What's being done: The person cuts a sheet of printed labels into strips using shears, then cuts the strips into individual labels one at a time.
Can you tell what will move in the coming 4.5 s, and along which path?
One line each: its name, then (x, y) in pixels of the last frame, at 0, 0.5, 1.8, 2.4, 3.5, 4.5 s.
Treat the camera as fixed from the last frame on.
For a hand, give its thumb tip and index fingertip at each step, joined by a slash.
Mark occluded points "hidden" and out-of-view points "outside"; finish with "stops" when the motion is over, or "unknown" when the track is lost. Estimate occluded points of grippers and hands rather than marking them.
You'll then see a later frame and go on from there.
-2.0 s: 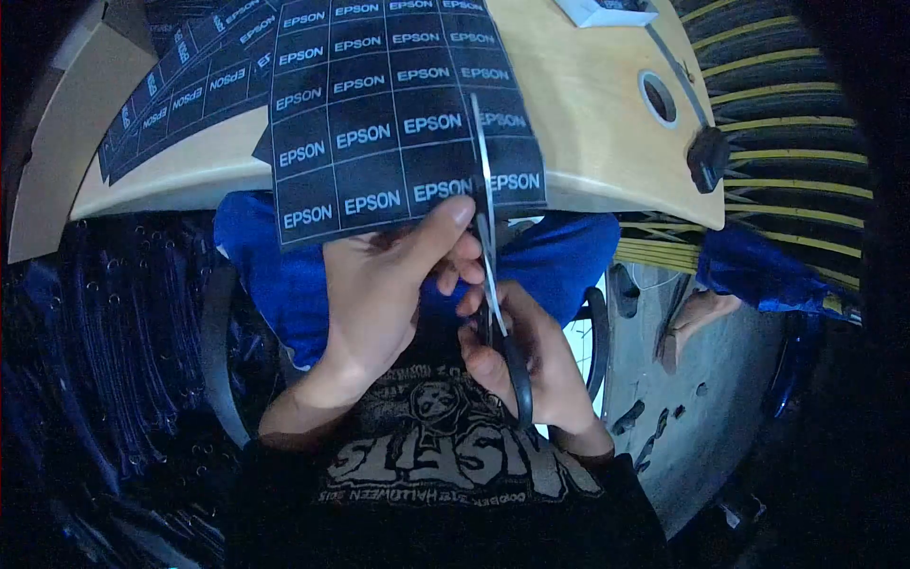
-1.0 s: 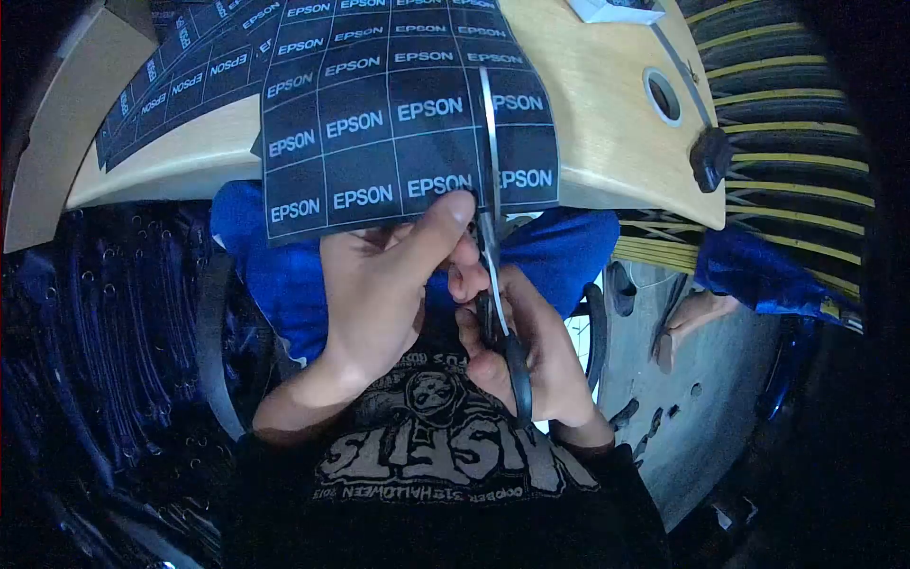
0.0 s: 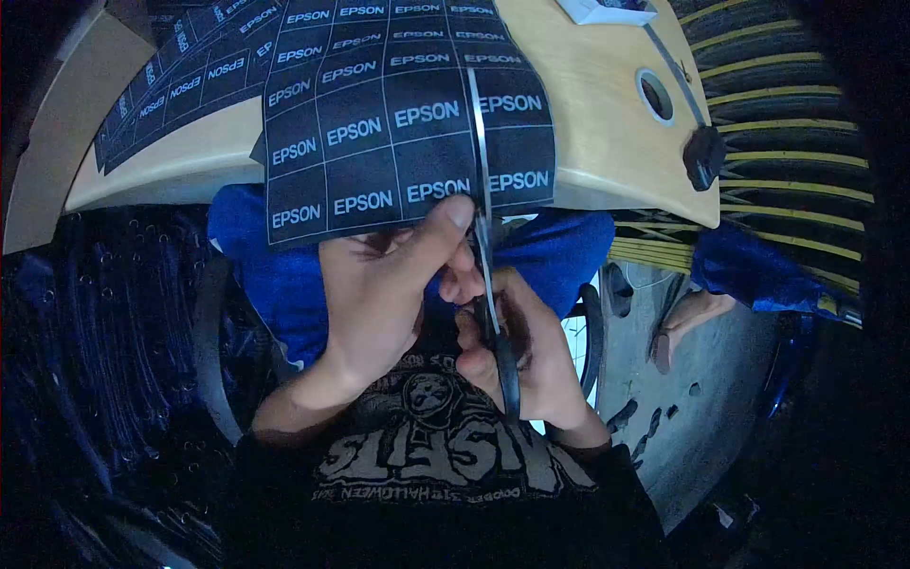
black-handled shears: (486, 253) (486, 254) (475, 273) (469, 275) (474, 265) (473, 262)
black EPSON label sheet: (394, 85) (394, 88) (390, 115) (379, 126) (375, 152) (381, 170)
left hand: (459, 212)/(462, 223) (458, 219)/(460, 238) (447, 248)/(444, 265) (442, 262)/(440, 278) (453, 295)/(448, 276) (460, 332)/(466, 296)
right hand: (446, 369)/(465, 285) (443, 361)/(460, 285) (432, 353)/(450, 297) (428, 348)/(445, 293) (434, 343)/(448, 289) (443, 342)/(446, 284)

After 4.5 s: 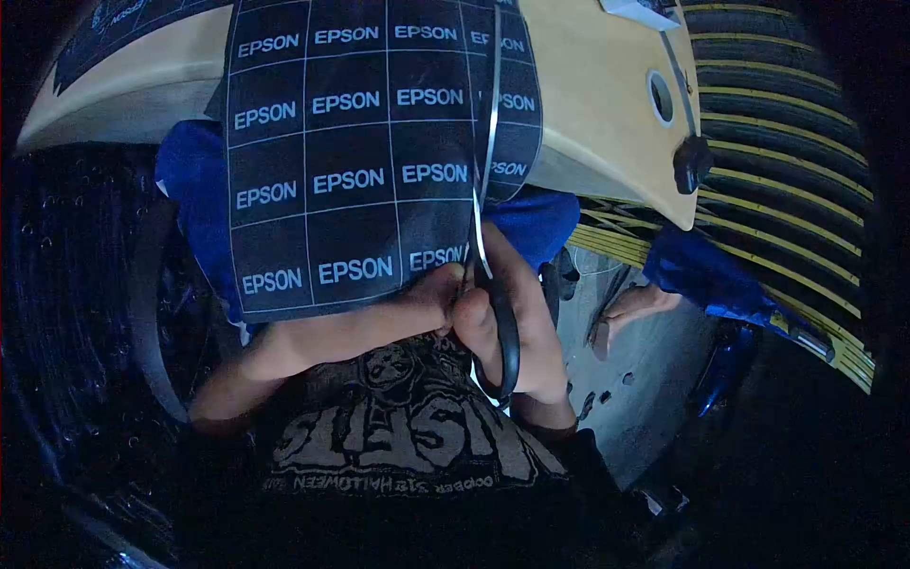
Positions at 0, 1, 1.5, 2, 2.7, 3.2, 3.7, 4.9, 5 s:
black-handled shears: (479, 220) (467, 208) (472, 203) (475, 193) (485, 187) (506, 176) (521, 169) (535, 151) (526, 151)
black EPSON label sheet: (381, 102) (361, 110) (370, 118) (375, 124) (383, 138) (395, 137) (409, 105) (431, 72) (419, 76)
left hand: (446, 299)/(459, 259) (328, 383)/(336, 343) (311, 419)/(317, 379) (274, 422)/(278, 390) (257, 442)/(260, 414) (308, 380)/(317, 342) (257, 111)/(295, 87) (382, 61)/(358, 2) (376, 74)/outside
right hand: (444, 310)/(435, 243) (446, 302)/(429, 227) (431, 295)/(434, 223) (438, 279)/(440, 211) (443, 272)/(444, 206) (461, 278)/(460, 198) (479, 299)/(480, 219) (479, 231)/(485, 183) (472, 232)/(480, 184)

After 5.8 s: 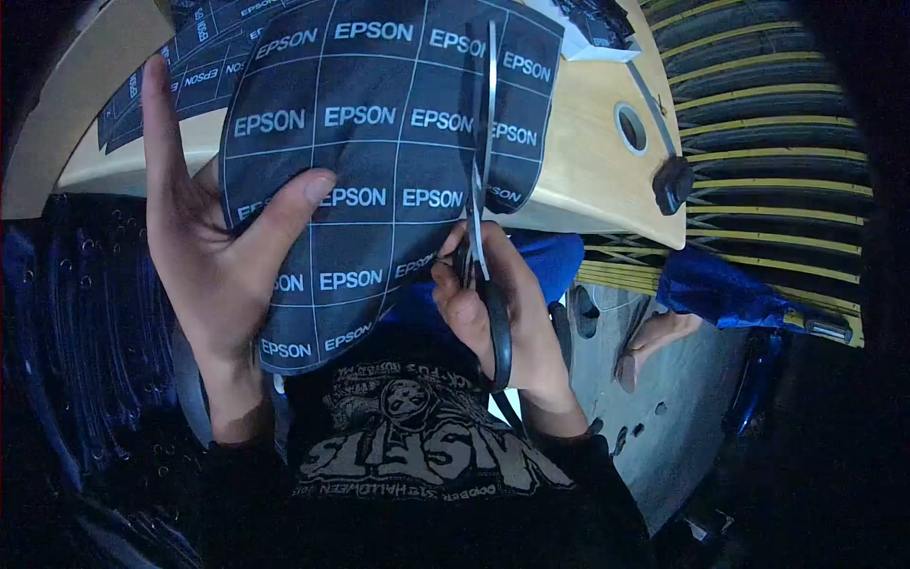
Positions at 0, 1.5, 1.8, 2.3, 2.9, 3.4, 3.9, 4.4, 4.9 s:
black EPSON label sheet: (381, 171) (381, 185) (382, 190) (375, 195) (376, 201) (371, 206) (369, 212) (363, 222) (370, 221)
left hand: (323, 179)/(191, 66) (315, 211)/(191, 115) (321, 222)/(189, 119) (310, 228)/(154, 137) (329, 258)/(158, 141) (336, 270)/(159, 144) (330, 277)/(156, 146) (333, 292)/(159, 147) (337, 288)/(170, 138)
right hand: (435, 306)/(445, 249) (434, 317)/(437, 229) (437, 318)/(435, 228) (426, 326)/(430, 228) (422, 330)/(431, 223) (423, 326)/(429, 225) (429, 322)/(429, 228) (430, 312)/(433, 227) (434, 307)/(437, 221)

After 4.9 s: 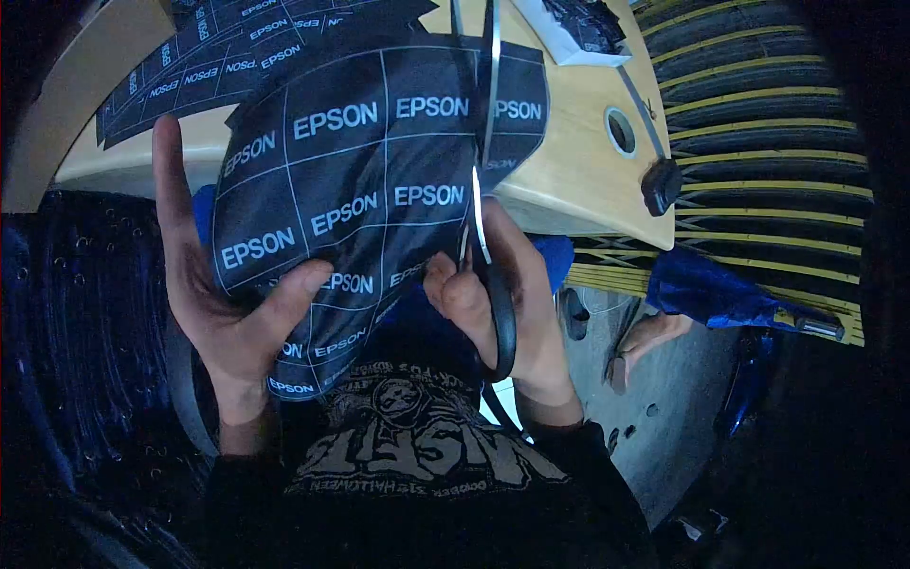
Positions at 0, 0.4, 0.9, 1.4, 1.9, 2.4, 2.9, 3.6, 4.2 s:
black-handled shears: (478, 193) (484, 195) (491, 187) (496, 183) (492, 165) (492, 139) (543, 38) (553, 4) outside
black EPSON label sheet: (370, 216) (348, 223) (372, 217) (372, 214) (367, 209) (365, 196) (390, 78) (405, 25) (403, 15)
left hand: (337, 279)/(177, 133) (340, 278)/(191, 127) (340, 275)/(199, 129) (344, 265)/(184, 126) (343, 265)/(192, 119) (338, 228)/(208, 89) (367, 87)/outside unknown
right hand: (429, 297)/(432, 218) (442, 290)/(436, 214) (453, 297)/(448, 211) (446, 281)/(449, 203) (442, 259)/(447, 188) (447, 204)/(447, 171) (508, 76)/(484, 97) (530, 27)/(504, 62) (528, 11)/(503, 55)

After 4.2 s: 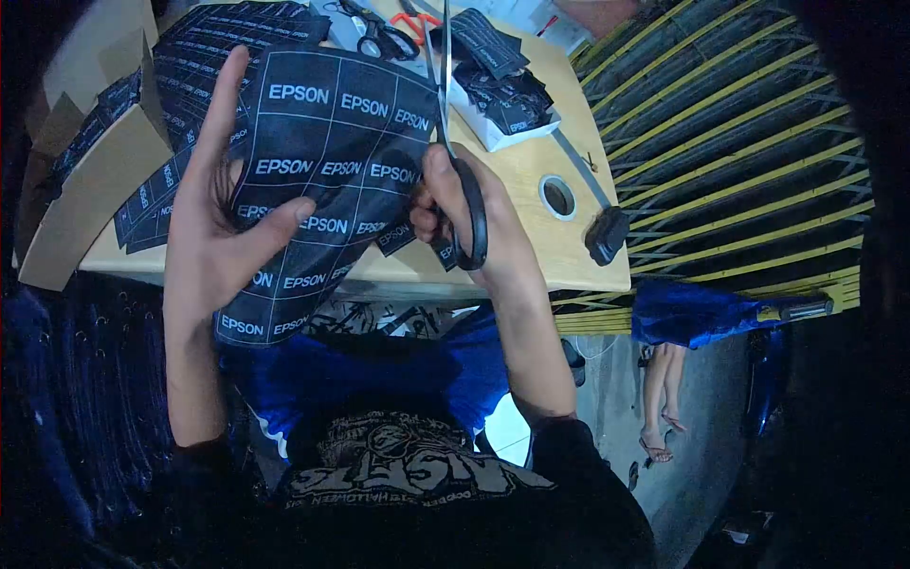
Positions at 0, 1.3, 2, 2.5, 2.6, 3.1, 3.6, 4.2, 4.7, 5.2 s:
black-handled shears: (445, 121) (416, 186) (431, 224) (449, 407) (434, 405) (394, 365) (392, 359) (389, 358) stops
black EPSON label sheet: (330, 196) (318, 223) (331, 242) (330, 247) (334, 251) (336, 264) stops
left hand: (314, 195)/(240, 56) (258, 241)/(204, 202) (355, 320)/(361, 326) (353, 310)/(363, 323) (356, 313)/(367, 322) (363, 326)/(369, 329) (364, 326)/(371, 334) (365, 327)/(370, 332) (366, 330)/(371, 337) (365, 337)/(370, 341)
right hand: (425, 150)/(421, 180) (367, 247)/(387, 204) (391, 267)/(414, 244) (443, 460)/(441, 423) (430, 461)/(426, 422) (383, 432)/(385, 389) (381, 435)/(382, 384) (376, 432)/(381, 377) stops

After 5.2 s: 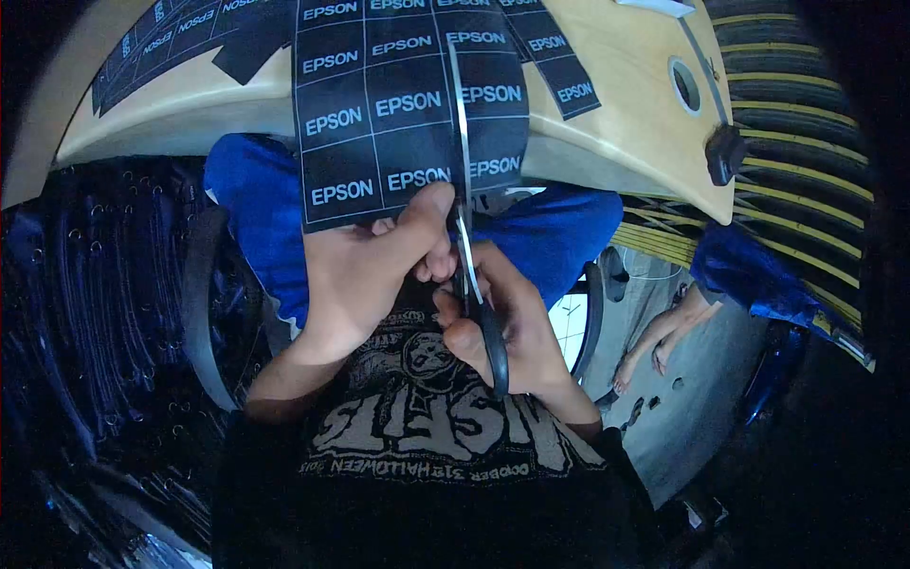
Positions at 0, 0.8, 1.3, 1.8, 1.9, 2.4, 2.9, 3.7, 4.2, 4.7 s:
black-handled shears: (464, 228) (469, 227) (473, 225) (470, 222) (470, 220) (464, 216) (463, 214) (449, 209) (447, 202) (440, 193)
black EPSON label sheet: (405, 80) (412, 82) (411, 85) (410, 81) (415, 81) (414, 80) (409, 85) (389, 91) (397, 93) (397, 94)
left hand: (438, 197)/(446, 204) (446, 216)/(432, 178) (450, 225)/(440, 207) (439, 230)/(442, 222) (439, 229)/(443, 222) (435, 227)/(436, 216) (425, 239)/(432, 203) (414, 240)/(423, 210) (403, 242)/(411, 220) (400, 247)/(405, 219)
right hand: (430, 345)/(442, 267) (431, 338)/(442, 261) (433, 335)/(443, 256) (432, 334)/(445, 255) (432, 331)/(446, 256) (416, 316)/(441, 252) (414, 309)/(437, 249) (414, 298)/(424, 241) (411, 290)/(423, 239) (406, 282)/(422, 235)

